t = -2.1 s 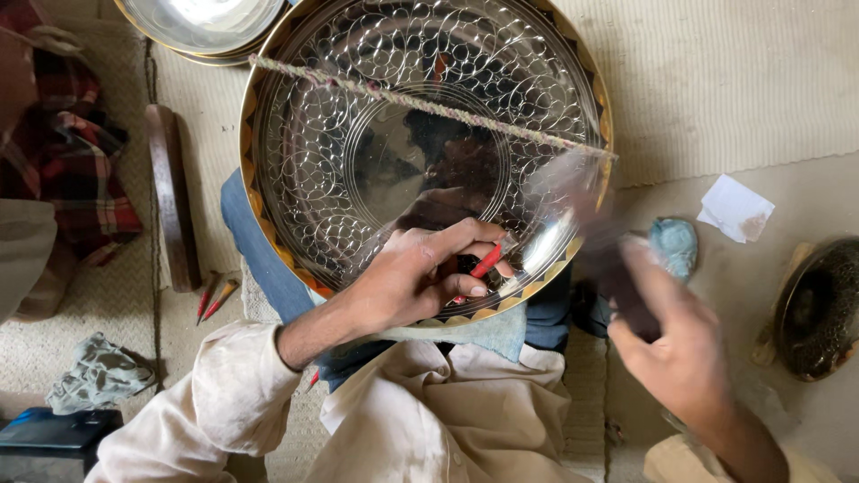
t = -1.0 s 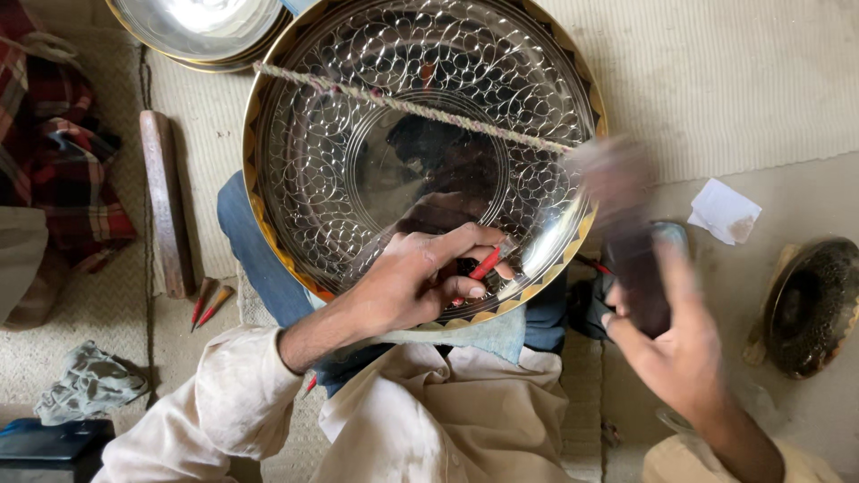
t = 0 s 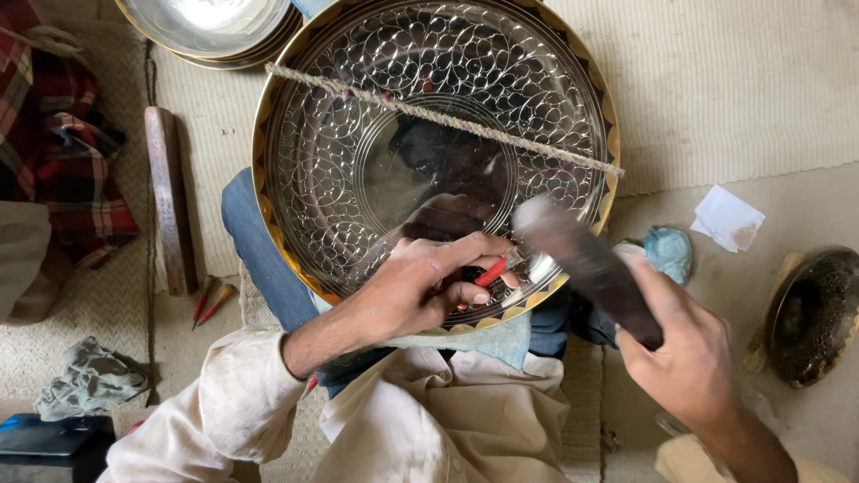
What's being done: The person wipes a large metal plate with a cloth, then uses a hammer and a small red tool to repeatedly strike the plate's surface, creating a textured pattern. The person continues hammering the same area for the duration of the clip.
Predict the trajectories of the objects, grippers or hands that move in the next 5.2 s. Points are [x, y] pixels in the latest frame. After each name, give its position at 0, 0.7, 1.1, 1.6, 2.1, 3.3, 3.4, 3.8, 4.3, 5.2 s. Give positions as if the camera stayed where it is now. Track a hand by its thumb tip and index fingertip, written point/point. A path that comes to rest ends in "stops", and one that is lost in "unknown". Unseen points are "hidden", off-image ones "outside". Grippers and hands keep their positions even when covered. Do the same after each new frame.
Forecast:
small red chisel: [494, 272] [496, 276] [496, 276] [445, 203] [471, 235] [486, 242] stops
dark wooden mallet: [591, 270] [595, 271] [632, 248] [672, 305] [678, 278] [760, 203] [744, 168] [571, 198] [609, 166] [608, 187]
left hand: [462, 287]/[514, 250] [467, 291]/[516, 252] [467, 289]/[515, 253] [451, 236]/[450, 184] [469, 262]/[478, 208] [486, 270]/[492, 214] [484, 268]/[494, 213] [483, 266]/[495, 213] [480, 265]/[495, 215] [476, 266]/[495, 221]
right hand: [621, 326]/[633, 250] [617, 326]/[658, 248] [610, 325]/[657, 244] [562, 297]/[601, 280] [575, 318]/[609, 298] [637, 271]/[691, 221] [623, 279]/[651, 234] [605, 275]/[620, 183] [614, 271]/[640, 173] [610, 285]/[631, 195]

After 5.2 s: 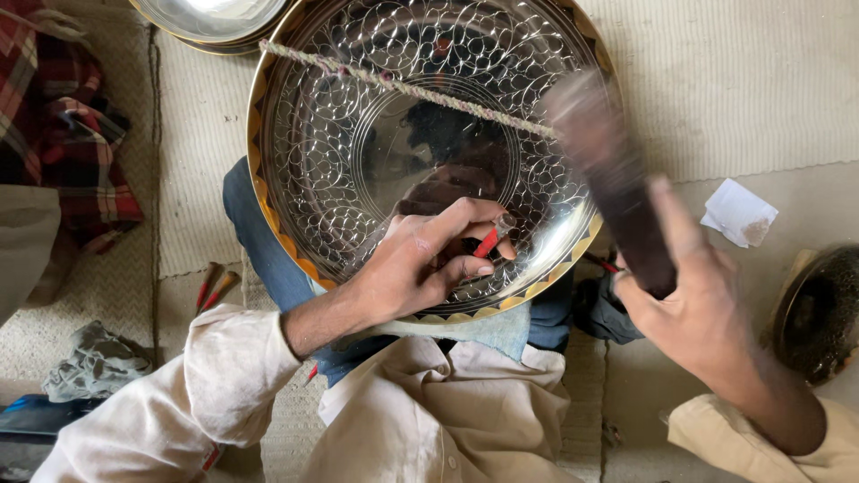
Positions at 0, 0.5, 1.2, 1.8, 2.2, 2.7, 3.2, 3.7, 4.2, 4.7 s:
small red chisel: [490, 241] [492, 246] [486, 244] [498, 252] [495, 252] [495, 252] [497, 253] [498, 256] stops
dark wooden mallet: [615, 182] [605, 223] [582, 249] [596, 233] [558, 238] [578, 227] [615, 215] [665, 212] [602, 234] [597, 245]
left hand: [477, 262]/[497, 216] [479, 266]/[498, 221] [470, 260]/[506, 219] [477, 264]/[518, 229] [472, 261]/[520, 224] [473, 262]/[518, 225] [470, 263]/[521, 226] [473, 264]/[521, 227] [478, 269]/[522, 233] [473, 269]/[523, 234]
right hand: [615, 283]/[638, 190] [630, 296]/[642, 209] [631, 311]/[633, 236] [612, 295]/[632, 231] [613, 298]/[638, 225] [606, 291]/[619, 222] [612, 284]/[647, 208] [616, 292]/[656, 220] [621, 296]/[661, 214] [628, 303]/[639, 233]

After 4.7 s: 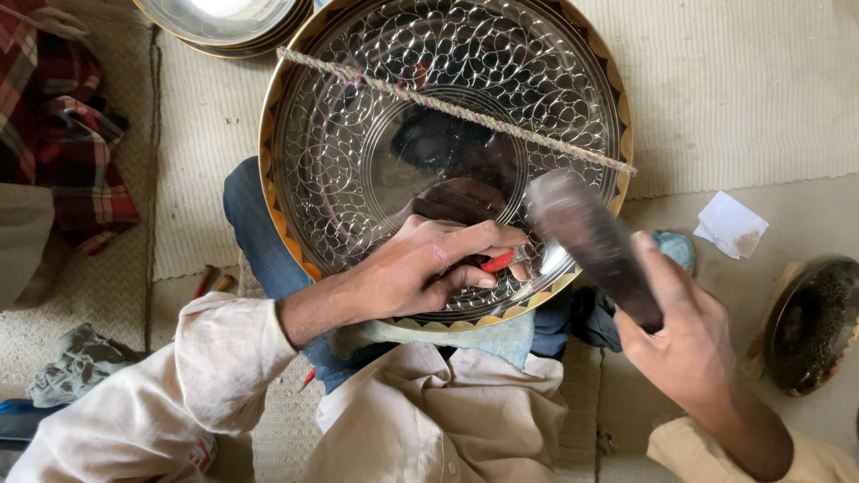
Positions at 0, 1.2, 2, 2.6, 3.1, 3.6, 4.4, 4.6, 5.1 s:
dark wooden mallet: [596, 247] [742, 364] [562, 236] [631, 230] [756, 289] [580, 237] [744, 204] [726, 211] [738, 219]
left hand: [473, 270]/[525, 235] [475, 262]/[523, 230] [486, 269]/[522, 233] [491, 267]/[527, 230] [498, 271]/[532, 222] [484, 264]/[533, 229] [496, 274]/[534, 230] [496, 268]/[535, 226] [492, 274]/[537, 233]
right hand: [625, 305]/[637, 235] [658, 327]/[804, 337] [600, 294]/[645, 231] [602, 297]/[640, 238] [644, 296]/[783, 281] [603, 295]/[644, 246] [610, 275]/[657, 247] [607, 287]/[695, 225] [608, 289]/[637, 258]

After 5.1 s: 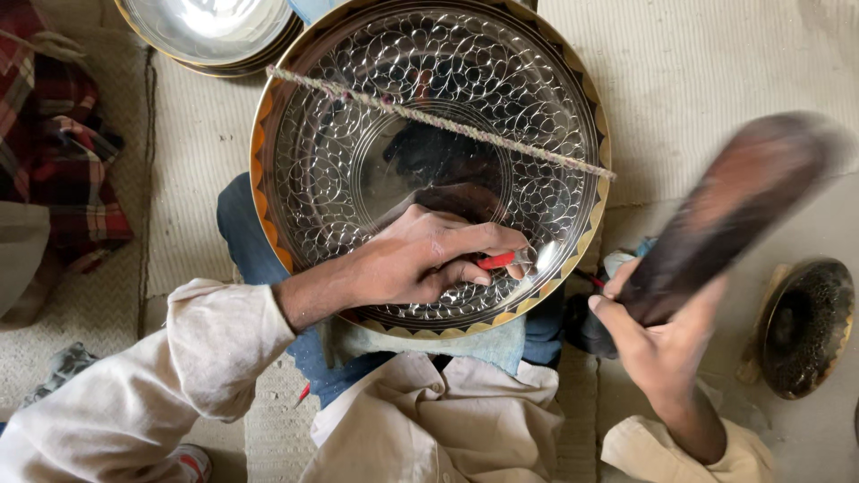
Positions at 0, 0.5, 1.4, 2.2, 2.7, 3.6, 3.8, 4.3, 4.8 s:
small red chisel: [501, 260] [500, 261] [497, 248] [499, 249] [499, 249] [492, 238] [491, 216] [497, 244] [498, 244]
dark wooden mallet: [718, 221] [582, 252] [606, 251] [725, 205] [618, 224] [591, 254] [694, 312] [713, 269] [752, 277]
left hand: [484, 279]/[524, 238] [485, 277]/[525, 239] [479, 265]/[517, 229] [489, 275]/[518, 226] [491, 271]/[524, 226] [481, 256]/[525, 213] [487, 246]/[500, 195] [496, 271]/[513, 222] [495, 275]/[506, 221]
right hand: [598, 293]/[624, 262] [595, 299]/[637, 251] [602, 299]/[660, 256] [601, 287]/[630, 255] [600, 296]/[644, 226] [597, 299]/[641, 251] [573, 295]/[622, 278] [595, 308]/[631, 287] [619, 307]/[645, 307]

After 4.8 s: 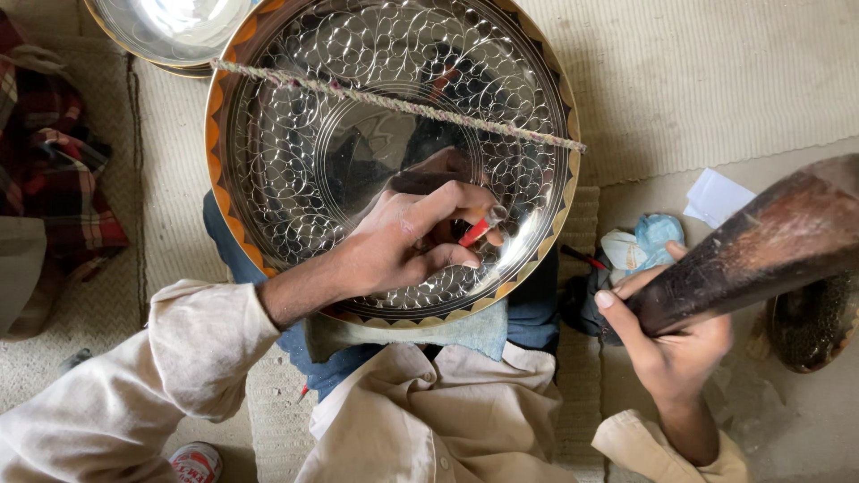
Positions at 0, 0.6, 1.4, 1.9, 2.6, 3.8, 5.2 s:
small red chisel: [476, 232] [484, 240] [485, 241] [488, 242] [488, 248] [489, 250] [461, 203]
dark wooden mallet: [745, 252] [588, 226] [555, 230] [647, 214] [613, 224] [590, 237] [685, 311]
left hand: [475, 265]/[483, 208] [481, 266]/[501, 213] [472, 257]/[510, 208] [473, 259]/[506, 215] [480, 270]/[509, 219] [478, 271]/[512, 225] [467, 232]/[477, 163]
right hand: [608, 291]/[634, 290] [611, 291]/[639, 230] [608, 275]/[638, 211] [600, 280]/[641, 225] [595, 286]/[621, 229] [611, 282]/[655, 217] [561, 294]/[594, 283]

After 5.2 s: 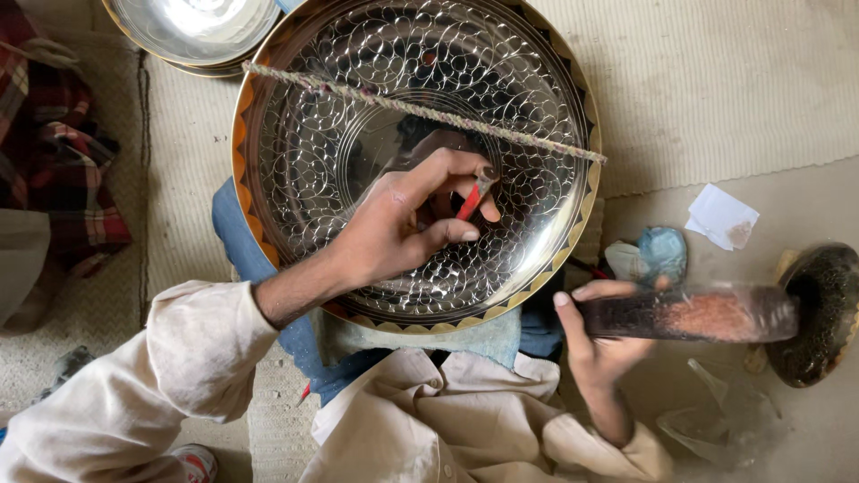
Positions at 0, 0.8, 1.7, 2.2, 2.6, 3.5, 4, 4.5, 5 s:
small red chisel: [471, 201] [491, 232] [492, 235] [488, 216] [493, 227] [495, 225] [494, 228] [493, 232] [490, 208]
dark wooden mallet: [685, 314] [752, 311] [601, 214] [580, 223] [744, 274] [690, 175] [568, 215] [599, 217] [627, 223]
left hand: [476, 231]/[489, 163] [482, 259]/[513, 209] [484, 261]/[521, 214] [482, 239]/[510, 185] [485, 253]/[517, 202] [483, 249]/[517, 200] [483, 253]/[517, 204] [478, 251]/[517, 207] [485, 233]/[502, 176]
right hand: [562, 296]/[596, 285] [633, 304]/[791, 299] [597, 282]/[643, 213] [593, 288]/[627, 223] [630, 274]/[756, 246] [591, 267]/[642, 202] [601, 263]/[650, 214] [603, 271]/[645, 202] [593, 280]/[659, 223]

